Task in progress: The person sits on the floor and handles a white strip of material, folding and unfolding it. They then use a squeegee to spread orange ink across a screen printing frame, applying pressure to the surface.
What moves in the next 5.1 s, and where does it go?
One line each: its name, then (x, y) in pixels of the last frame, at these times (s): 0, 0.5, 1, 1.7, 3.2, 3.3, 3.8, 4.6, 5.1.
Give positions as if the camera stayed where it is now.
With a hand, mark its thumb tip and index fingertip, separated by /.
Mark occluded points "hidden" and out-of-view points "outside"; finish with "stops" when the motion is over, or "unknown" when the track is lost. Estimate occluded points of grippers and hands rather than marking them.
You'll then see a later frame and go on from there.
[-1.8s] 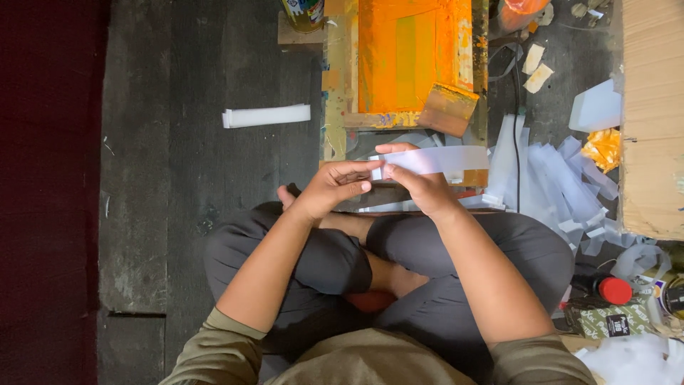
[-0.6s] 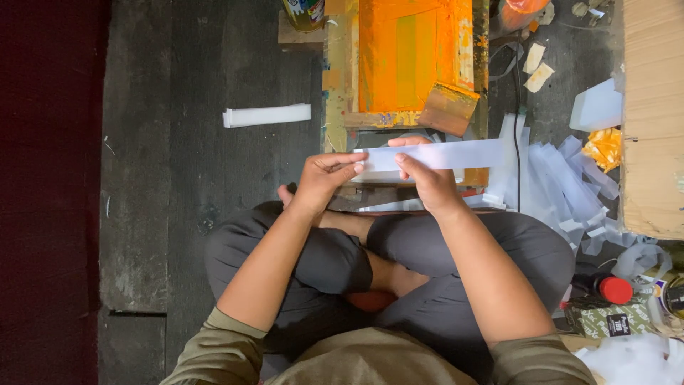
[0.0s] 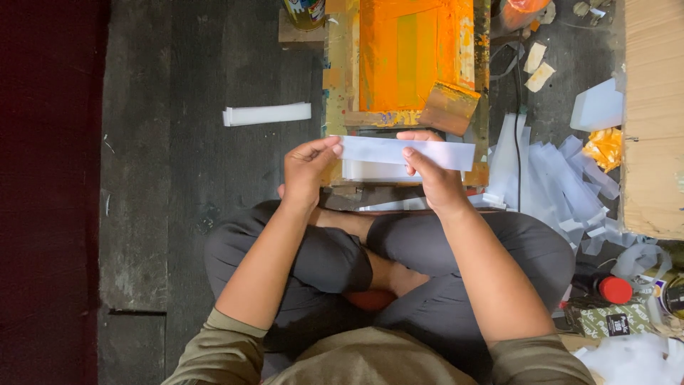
translucent white plastic strip: (404, 152) (366, 144) (357, 143) (351, 136) (326, 183) (326, 183) (323, 179) (369, 162) (395, 148)
left hand: (341, 147)/(334, 136) (307, 132)/(302, 123) (296, 129)/(293, 122) (293, 129)/(288, 115) (373, 177)/(384, 160) (372, 178)/(383, 161) (365, 174)/(381, 160) (359, 170)/(373, 161) (356, 171)/(368, 166)
right hand: (405, 151)/(401, 136) (407, 150)/(403, 133) (410, 148)/(402, 133) (415, 143)/(410, 134) (375, 178)/(367, 176) (375, 178)/(367, 178) (384, 169)/(380, 169) (423, 137)/(421, 133) (456, 125)/(453, 120)

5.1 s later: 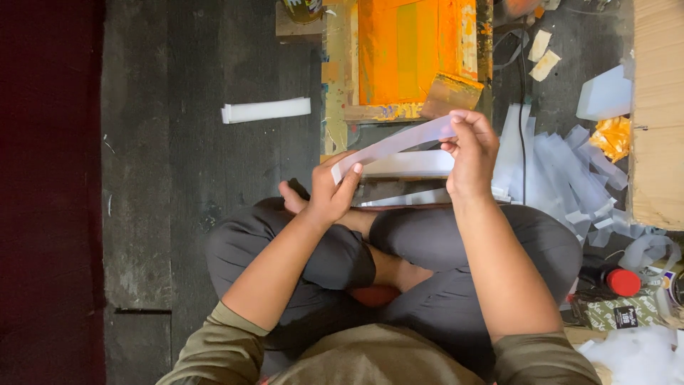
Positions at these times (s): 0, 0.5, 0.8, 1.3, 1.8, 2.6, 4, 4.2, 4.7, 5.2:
translucent white plastic strip: (393, 143) (409, 137) (405, 132) (393, 125) (389, 126) (386, 131) (387, 129) (390, 129) (398, 142) (399, 146)
left hand: (355, 167)/(366, 163) (355, 165)/(367, 163) (346, 153)/(355, 150) (331, 142)/(330, 134) (330, 143)/(327, 129) (320, 139)/(324, 133) (328, 135)/(322, 129) (328, 136)/(322, 129) (336, 141)/(330, 133) (335, 142)/(330, 135)
right hand: (455, 120)/(453, 114) (476, 114)/(474, 107) (474, 115)/(473, 108) (460, 117)/(460, 112) (456, 119)/(455, 113) (450, 125)/(448, 120) (441, 126)/(456, 107) (439, 127)/(451, 101) (404, 148)/(407, 121) (400, 152)/(400, 128)

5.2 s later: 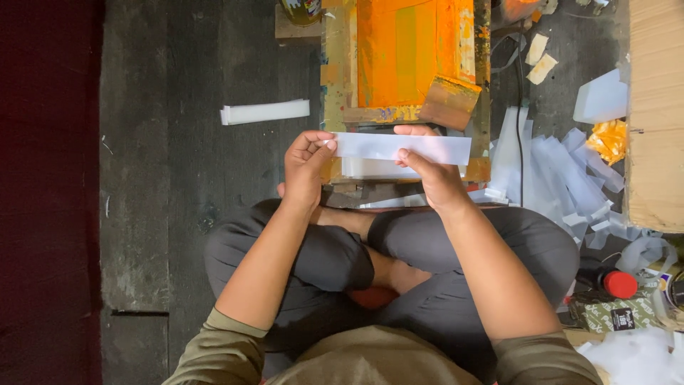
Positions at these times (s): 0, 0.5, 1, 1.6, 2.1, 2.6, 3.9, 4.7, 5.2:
translucent white plastic strip: (399, 148) (398, 149) (402, 150) (433, 165) (398, 160) (365, 152) (353, 137) (317, 162) (322, 164)
left hand: (334, 143)/(330, 137) (333, 142)/(330, 137) (339, 145)/(335, 137) (369, 173)/(367, 162) (338, 160)/(331, 153) (305, 153)/(295, 140) (316, 148)/(319, 153) (366, 166)/(365, 159) (359, 161)/(358, 161)
right hand: (399, 154)/(399, 130) (399, 154)/(399, 130) (392, 157)/(390, 130) (373, 169)/(366, 152) (396, 163)/(389, 146) (426, 153)/(420, 139) (415, 133)/(414, 127) (368, 169)/(368, 153) (373, 170)/(374, 149)

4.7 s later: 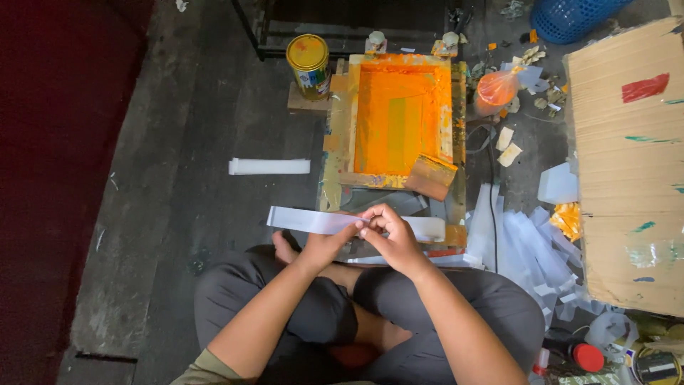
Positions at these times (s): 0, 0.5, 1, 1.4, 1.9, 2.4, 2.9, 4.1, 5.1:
translucent white plastic strip: (318, 222) (322, 224) (336, 200) (346, 197) (356, 195) (358, 196) (360, 197) (374, 202) (405, 208)
left hand: (361, 230)/(361, 224) (355, 225)/(354, 225) (313, 191)/(315, 201) (298, 188)/(300, 182) (303, 191)/(301, 182) (306, 193)/(303, 183) (309, 194)/(304, 185) (334, 205)/(327, 193) (367, 238)/(364, 220)
right hand: (362, 232)/(363, 218) (367, 234)/(369, 215) (382, 217)/(386, 202) (393, 210)/(397, 197) (403, 205)/(406, 198) (405, 206)/(409, 198) (408, 205)/(412, 199) (424, 200)/(427, 193) (415, 198)/(426, 186)

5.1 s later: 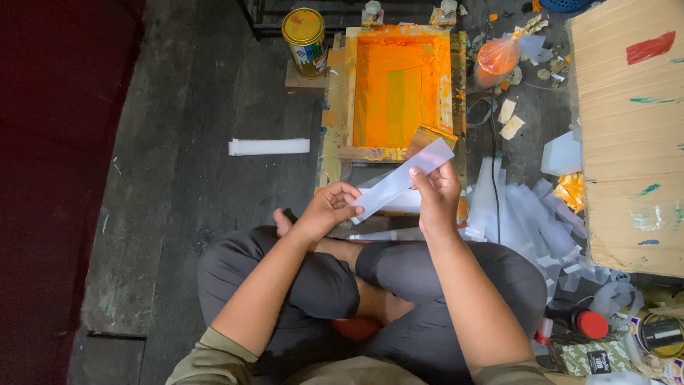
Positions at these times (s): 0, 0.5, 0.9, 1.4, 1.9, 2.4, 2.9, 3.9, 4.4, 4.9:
translucent white plastic strip: (401, 181) (388, 191) (377, 191) (364, 184) (365, 191) (357, 195) (360, 199) (367, 139) (372, 139) (376, 137)
wooden screen printing frame with orange ink: (398, 93) (398, 93) (398, 93) (398, 93) (398, 93) (389, 95) (389, 92) (391, 54) stops
wooden squeegee: (432, 141) (432, 141) (432, 141) (432, 141) (432, 141) (423, 145) (426, 141) (438, 73) stops
left hand: (363, 212)/(360, 195) (375, 238)/(377, 223) (376, 236)/(379, 225) (372, 224)/(361, 218) (367, 233)/(360, 226) (361, 234)/(356, 224) (364, 237)/(358, 228) (377, 188)/(373, 163) (390, 192)/(379, 167) (394, 194)/(383, 167)
right hand: (409, 169)/(421, 157) (394, 177)/(410, 177) (379, 190)/(385, 176) (390, 180)/(403, 152) (405, 173)/(418, 146) (403, 157)/(420, 136) (400, 156)/(413, 140) (398, 113)/(417, 90) stops

